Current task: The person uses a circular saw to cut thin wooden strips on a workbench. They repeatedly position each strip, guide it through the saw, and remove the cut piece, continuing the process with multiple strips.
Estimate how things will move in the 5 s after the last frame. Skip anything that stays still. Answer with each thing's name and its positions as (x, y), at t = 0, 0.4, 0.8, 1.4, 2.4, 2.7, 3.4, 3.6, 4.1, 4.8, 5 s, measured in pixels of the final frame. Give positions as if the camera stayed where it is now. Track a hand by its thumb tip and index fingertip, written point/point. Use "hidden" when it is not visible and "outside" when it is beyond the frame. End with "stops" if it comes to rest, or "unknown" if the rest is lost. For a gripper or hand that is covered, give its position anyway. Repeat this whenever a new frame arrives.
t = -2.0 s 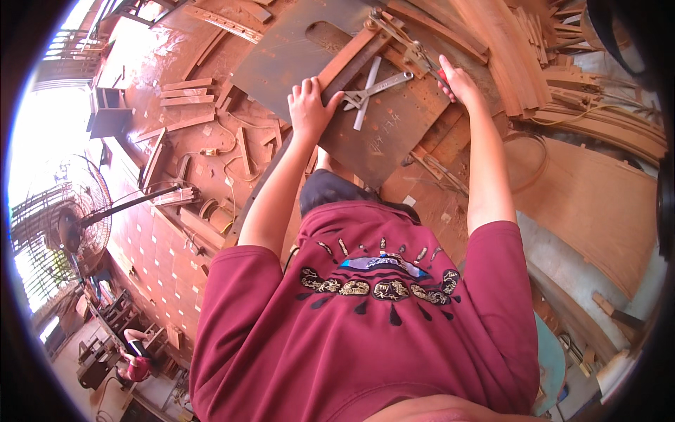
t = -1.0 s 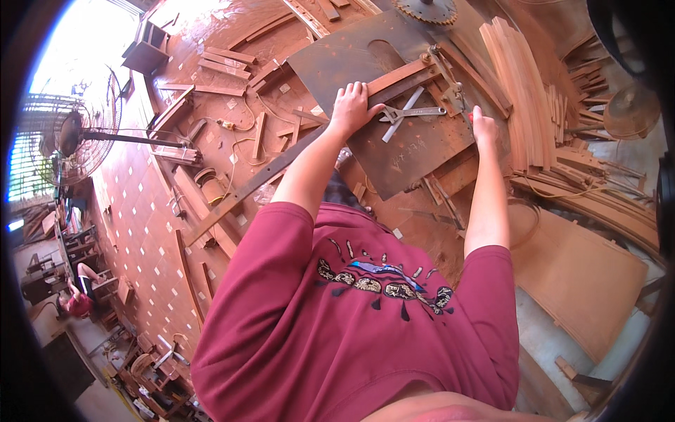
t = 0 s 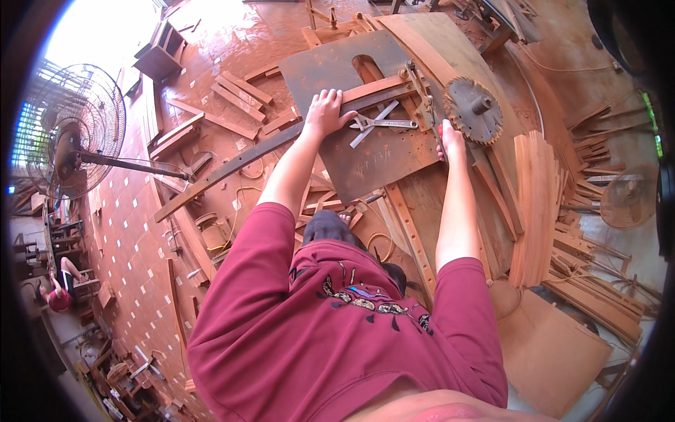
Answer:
left hand: (358, 114)/(341, 93) (359, 112)/(342, 95) (358, 115)/(339, 101) (360, 124)/(342, 109) (360, 120)/(342, 104) (357, 116)/(339, 100) (358, 112)/(341, 92) (356, 110)/(339, 92) (353, 116)/(338, 99) (356, 123)/(340, 106) (355, 122)/(340, 105)
right hand: (446, 120)/(441, 141) (448, 120)/(439, 140) (451, 122)/(442, 144) (460, 126)/(452, 152) (460, 119)/(451, 147) (456, 115)/(447, 146) (453, 116)/(443, 142) (452, 116)/(443, 142) (455, 121)/(447, 147) (460, 135)/(453, 154) (458, 132)/(451, 152)

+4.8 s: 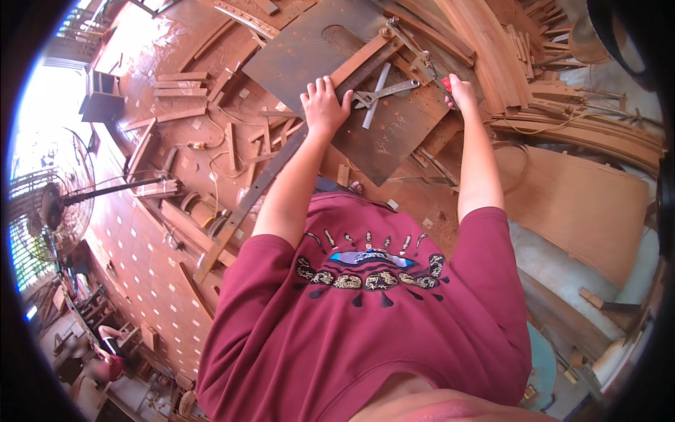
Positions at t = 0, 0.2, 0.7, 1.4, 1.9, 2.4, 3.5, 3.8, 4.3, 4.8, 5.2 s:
curved wooden strip: (335, 78) (331, 79) (328, 76) (322, 69) (320, 69) (326, 75) (329, 77) (325, 74) (319, 70) (319, 68) (321, 75)
left hand: (349, 92)/(324, 79) (347, 91)/(324, 77) (343, 88)/(319, 73) (338, 81)/(315, 66) (338, 79)/(315, 66) (343, 86)/(318, 73) (348, 89)/(320, 75) (341, 87)/(315, 73) (336, 80)/(311, 66) (335, 81)/(312, 67) (333, 89)/(311, 72)
right hand: (449, 73)/(445, 91) (447, 72)/(444, 90) (440, 70)/(436, 87) (436, 67)/(431, 82) (436, 63)/(433, 83) (445, 61)/(437, 84) (443, 62)/(440, 85) (439, 59)/(437, 86) (428, 61)/(427, 86) (426, 62)/(427, 85) (431, 62)/(436, 87)

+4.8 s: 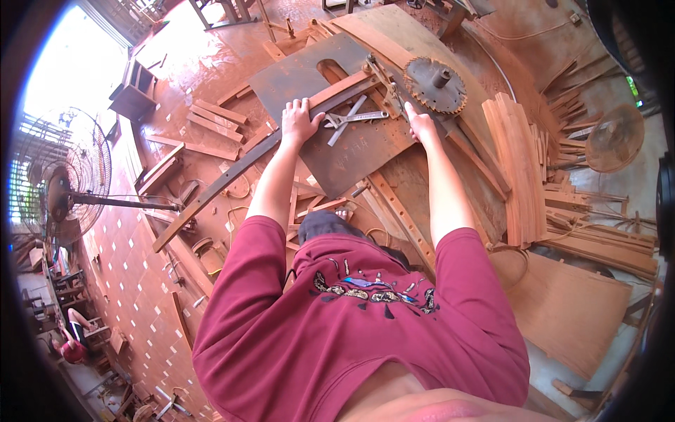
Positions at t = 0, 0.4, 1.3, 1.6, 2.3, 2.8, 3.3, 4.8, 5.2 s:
right hand: (406, 103)/(410, 129) (410, 102)/(418, 130) (409, 106)/(423, 137) (408, 103)/(427, 133) (401, 100)/(425, 122) (405, 106)/(417, 132) (397, 115)/(406, 121) (419, 125)/(425, 128) (416, 115)/(424, 114)

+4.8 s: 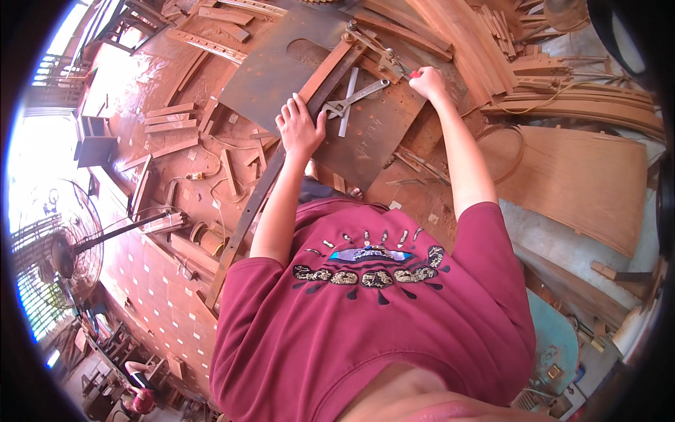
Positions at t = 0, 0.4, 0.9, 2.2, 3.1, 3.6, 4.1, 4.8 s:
sliding metal saw table with fence and red-handled clamp: (325, 89) (333, 80) (330, 80) (322, 85) (319, 93) (309, 87) (302, 69) (328, 92)
left hand: (324, 112)/(294, 94) (320, 103)/(293, 87) (314, 102)/(286, 85) (319, 106)/(293, 92) (321, 100)/(298, 86) (293, 87)/(274, 73) (271, 62)/(253, 49) (321, 96)/(300, 84)
right hand: (414, 81)/(418, 80) (409, 72)/(415, 69) (399, 73)/(407, 78) (407, 81)/(412, 84) (407, 84)/(399, 82) (374, 67)/(370, 64) (362, 40)/(361, 42) (406, 80)/(401, 76)

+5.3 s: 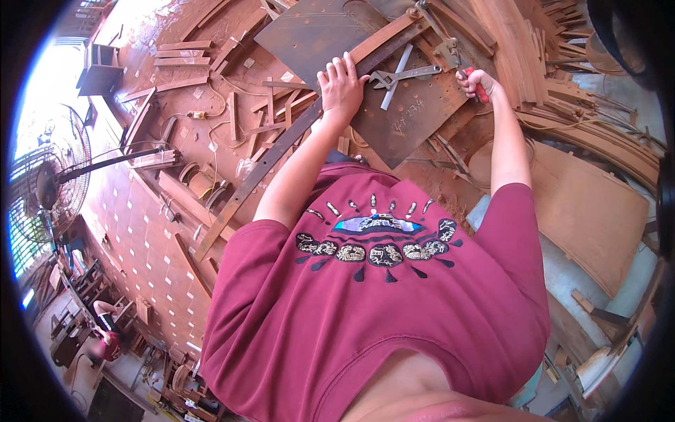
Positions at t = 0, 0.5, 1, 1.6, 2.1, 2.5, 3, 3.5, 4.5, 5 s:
sliding metal saw table with fence and red-handled clamp: (369, 61) (368, 57) (352, 34) (355, 36) (349, 37) (351, 38) (352, 38) (353, 36) (348, 31) (348, 25)
curved wooden strip: (356, 55) (357, 55) (332, 31) (326, 28) (320, 27) (331, 32) (337, 36) (338, 37) (320, 27) (318, 20)
left hand: (366, 75)/(345, 53) (365, 77)/(344, 54) (341, 51)/(320, 30) (339, 44)/(319, 23) (333, 44)/(316, 22) (344, 50)/(323, 29) (347, 57)/(325, 35) (348, 60)/(326, 36) (331, 41)/(310, 19) (329, 35)/(310, 16)
right hand: (471, 86)/(462, 78) (472, 87)/(464, 80) (452, 59)/(447, 54) (444, 57)/(441, 51) (446, 51)/(442, 47) (461, 58)/(455, 53) (468, 63)/(451, 54) (471, 65)/(448, 57) (444, 51)/(424, 43) (447, 45)/(439, 41)

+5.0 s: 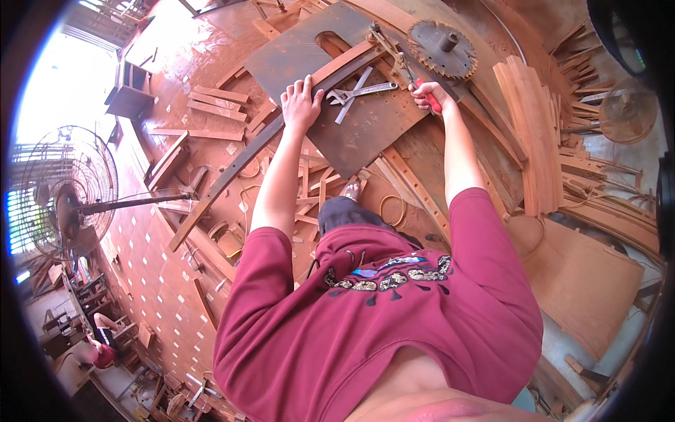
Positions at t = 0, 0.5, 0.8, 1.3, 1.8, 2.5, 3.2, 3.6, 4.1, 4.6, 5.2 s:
left hand: (321, 91)/(308, 76) (326, 98)/(308, 80) (331, 103)/(311, 83) (329, 103)/(309, 86) (310, 91)/(306, 84) (296, 81)/(293, 84) (297, 88)/(292, 86) (306, 98)/(302, 91) (305, 100)/(301, 91) (303, 92)/(298, 87) (303, 87)/(299, 86)
right hand: (416, 91)/(411, 89) (424, 92)/(418, 90) (433, 95)/(423, 92) (433, 99)/(425, 95) (425, 97)/(418, 94) (412, 89)/(415, 94) (419, 93)/(424, 98) (424, 98)/(428, 103) (424, 95)/(423, 91) (412, 90)/(414, 87) (406, 84)/(408, 81)

